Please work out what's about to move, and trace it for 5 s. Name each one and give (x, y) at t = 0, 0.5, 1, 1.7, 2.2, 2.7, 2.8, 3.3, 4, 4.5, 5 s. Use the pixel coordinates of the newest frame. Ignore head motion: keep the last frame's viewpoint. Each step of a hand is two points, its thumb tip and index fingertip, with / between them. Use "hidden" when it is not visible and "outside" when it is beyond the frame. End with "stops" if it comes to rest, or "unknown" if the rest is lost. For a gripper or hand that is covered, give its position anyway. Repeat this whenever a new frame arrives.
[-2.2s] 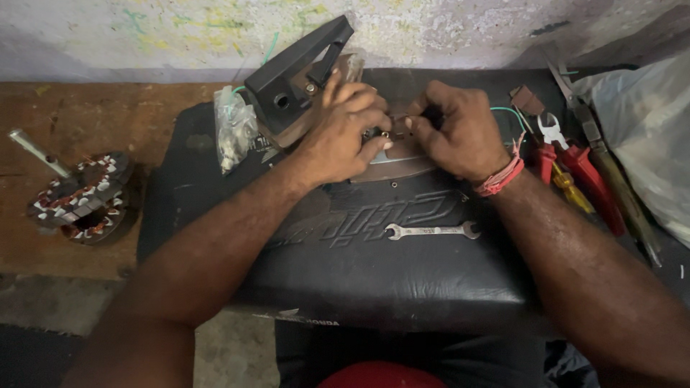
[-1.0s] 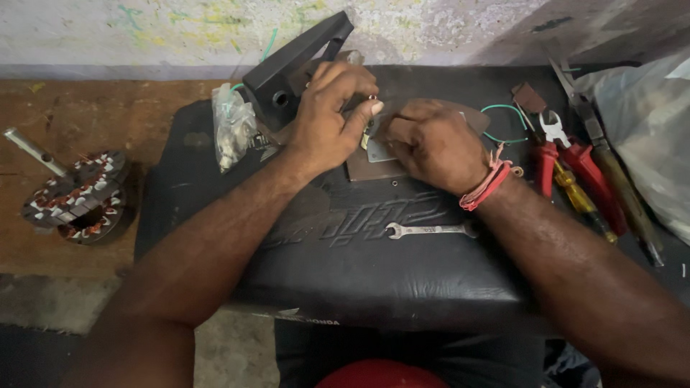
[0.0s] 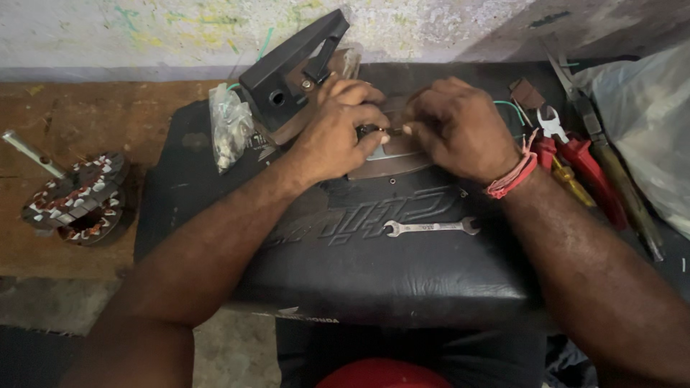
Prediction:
right hand: (411, 128)/(411, 117) (410, 133)/(413, 117) (412, 147)/(413, 125) stops

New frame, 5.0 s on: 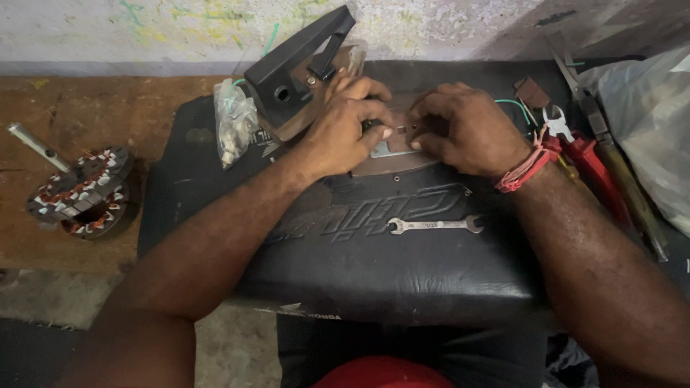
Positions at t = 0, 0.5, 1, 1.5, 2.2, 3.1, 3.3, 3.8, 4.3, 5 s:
silver open-ended spanner: (436, 225) (436, 225) (436, 225) (436, 225) (407, 228) (455, 116) (449, 116) (438, 118) (435, 123) (444, 120)
left hand: (388, 137)/(390, 129) (392, 137)/(385, 128) (389, 142)/(384, 118) (389, 134)/(387, 126) (399, 155)/(405, 86) (401, 155)/(405, 78) (402, 156)/(404, 79) (401, 156)/(402, 87) (400, 154)/(401, 95) (400, 156)/(399, 94)
right hand: (417, 145)/(416, 117) (417, 144)/(416, 116) (418, 146)/(416, 117) (421, 147)/(417, 117) (412, 239)/(405, 218) (459, 114)/(462, 101) (454, 114)/(456, 103) (441, 112)/(447, 101) (445, 125)/(450, 116) (454, 119)/(449, 109)

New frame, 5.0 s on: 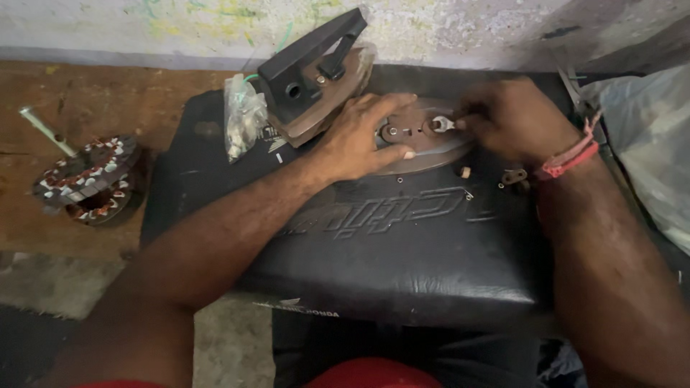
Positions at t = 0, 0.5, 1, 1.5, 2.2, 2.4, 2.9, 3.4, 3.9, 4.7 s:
silver open-ended spanner: (454, 125) (449, 120) (447, 131) (456, 121) (454, 118) (452, 124) (494, 97) (457, 119) (451, 120) (450, 127)
right hand: (464, 124)/(460, 114) (458, 111)/(462, 100) (451, 136)/(458, 125) (463, 116)/(464, 108) (465, 110)/(467, 105) (467, 126)/(463, 117) (498, 104)/(508, 95) (467, 113)/(470, 107) (454, 107)/(464, 93) (459, 128)/(464, 120)

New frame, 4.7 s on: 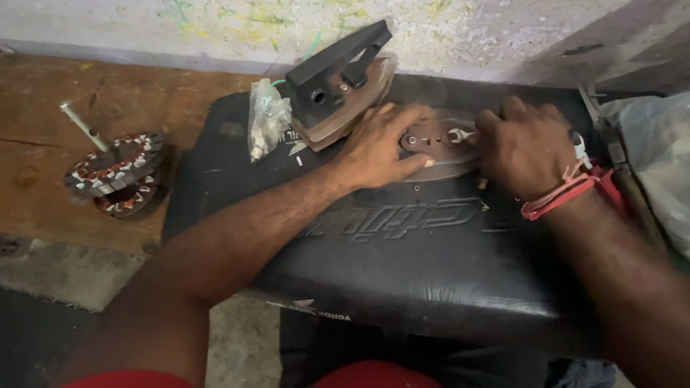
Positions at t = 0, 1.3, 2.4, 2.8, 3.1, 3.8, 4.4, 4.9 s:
silver open-ended spanner: (469, 137) (479, 127) (471, 132) (471, 134) (471, 135) (470, 136) (470, 137) (507, 97)
right hand: (480, 139)/(485, 131) (489, 123)/(491, 116) (477, 132)/(490, 124) (481, 147)/(487, 129) (484, 150)/(491, 131) (481, 145)/(488, 134) (479, 141)/(487, 132) (513, 104)/(525, 103)

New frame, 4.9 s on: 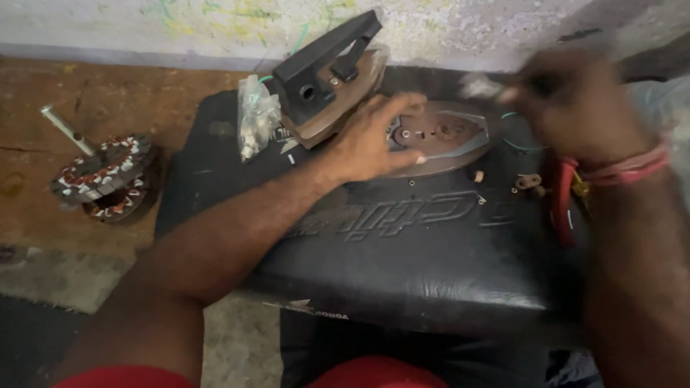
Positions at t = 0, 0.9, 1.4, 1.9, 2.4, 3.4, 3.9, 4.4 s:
silver open-ended spanner: (498, 92) (432, 140) (448, 138) (438, 136) (455, 163) (451, 133) (437, 137) (436, 135)
left hand: (419, 163)/(421, 100) (416, 163)/(424, 97) (418, 165)/(429, 96) (413, 150)/(416, 126) (403, 149)/(412, 125) (409, 140)/(416, 115) (414, 150)/(414, 128) (414, 148)/(412, 129)
right hand: (505, 98)/(517, 97) (440, 139)/(435, 122) (458, 143)/(458, 141) (445, 127)/(456, 121) (447, 160)/(449, 151) (462, 141)/(457, 138) (445, 134)/(450, 127) (442, 136)/(451, 123)

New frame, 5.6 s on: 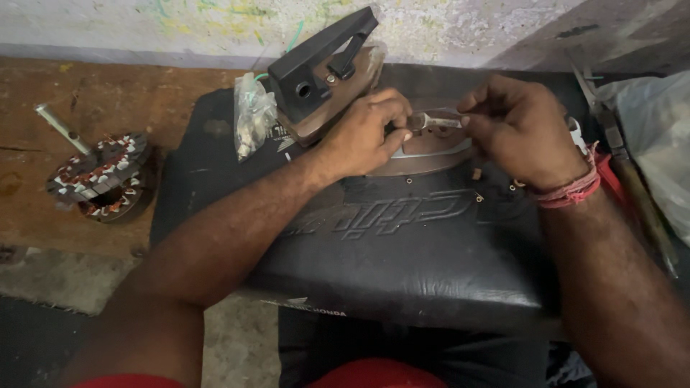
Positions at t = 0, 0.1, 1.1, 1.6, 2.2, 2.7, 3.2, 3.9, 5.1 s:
silver open-ended spanner: (455, 123) (459, 118) (415, 172) (452, 139) (444, 123) (425, 160) (447, 131) (421, 154) (441, 135)
left hand: (409, 135)/(394, 132) (407, 134)/(397, 130) (395, 136)/(413, 119) (383, 122)/(415, 95) (382, 127)/(411, 122) (386, 128)/(412, 116) (384, 127)/(415, 110) (383, 128)/(410, 119) (383, 129)/(411, 123)
right hand: (468, 120)/(466, 111) (470, 116)/(467, 110) (410, 176)/(411, 164) (469, 131)/(469, 128) (454, 114)/(462, 109) (423, 174)/(422, 162) (459, 131)/(460, 131) (423, 164)/(423, 147) (448, 130)/(453, 132)

